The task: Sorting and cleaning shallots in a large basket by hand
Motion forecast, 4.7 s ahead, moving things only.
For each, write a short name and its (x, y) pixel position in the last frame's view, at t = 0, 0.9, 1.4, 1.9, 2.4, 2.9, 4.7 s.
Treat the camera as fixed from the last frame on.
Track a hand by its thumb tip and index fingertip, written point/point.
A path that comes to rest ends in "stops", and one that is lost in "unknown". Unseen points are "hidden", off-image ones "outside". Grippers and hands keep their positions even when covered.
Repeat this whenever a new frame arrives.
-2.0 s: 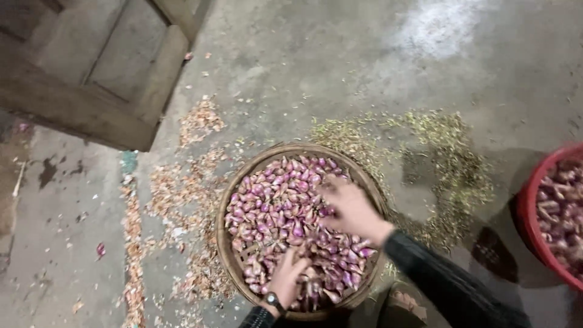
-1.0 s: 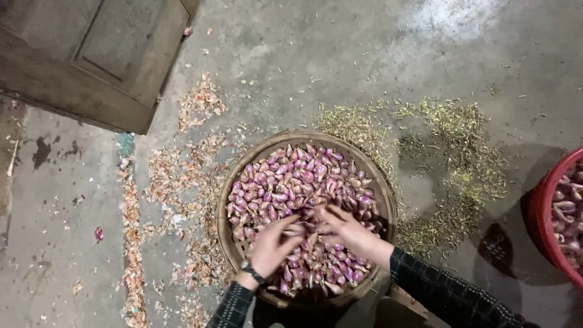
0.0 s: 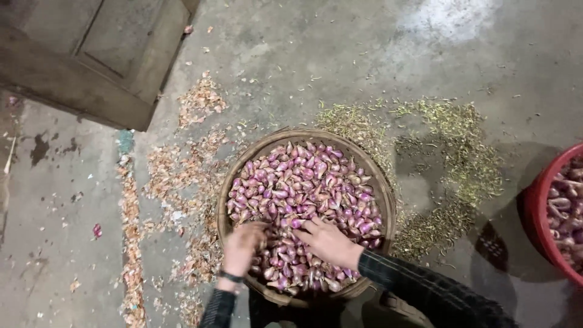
left hand: (253, 230)/(261, 226) (286, 210)/(282, 208) (246, 209)/(250, 207) (307, 200)/(302, 170) (311, 260)/(317, 248) (281, 196)/(272, 171) (287, 200)/(280, 193)
right hand: (311, 243)/(299, 230) (509, 188)/(500, 187) (332, 250)/(335, 245) outside (334, 224)/(328, 188) (336, 254)/(326, 232) (344, 233)/(340, 193)

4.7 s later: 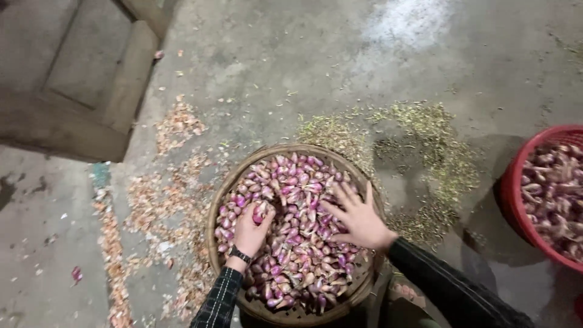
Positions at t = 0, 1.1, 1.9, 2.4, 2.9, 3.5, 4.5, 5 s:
left hand: (273, 216)/(266, 209) (277, 235)/(271, 225) (213, 227)/(216, 215) (268, 230)/(270, 230) (285, 268)/(295, 243) (266, 222)/(268, 216) (310, 287)/(309, 274) (271, 244)/(285, 228)
right hand: (332, 242)/(323, 203) (322, 252)/(317, 247) (329, 210)/(315, 204) (322, 238)/(314, 203) (321, 216)/(316, 206) (319, 230)/(313, 217) (322, 274)/(313, 284) (537, 178)/(543, 172)

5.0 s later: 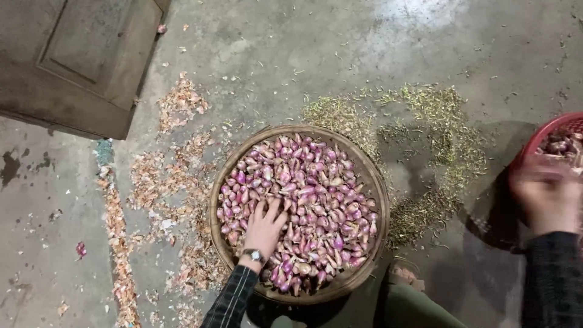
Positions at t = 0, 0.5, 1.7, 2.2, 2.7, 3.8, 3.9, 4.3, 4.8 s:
left hand: (272, 226)/(286, 211) (282, 235)/(277, 221) (312, 261)/(307, 248) (292, 216)/(280, 193) (321, 272)/(329, 261) (311, 200)/(300, 172) (306, 196)/(299, 169) (325, 255)/(313, 226) (283, 248)/(304, 214)
right hand: (544, 164)/(551, 158) (325, 263)/(317, 256) (369, 214)/(364, 210) (488, 174)/(475, 172) (319, 206)/(311, 170) (373, 226)/(373, 219) (446, 202)/(461, 198) (465, 183)/(456, 165) (325, 229)/(313, 201)

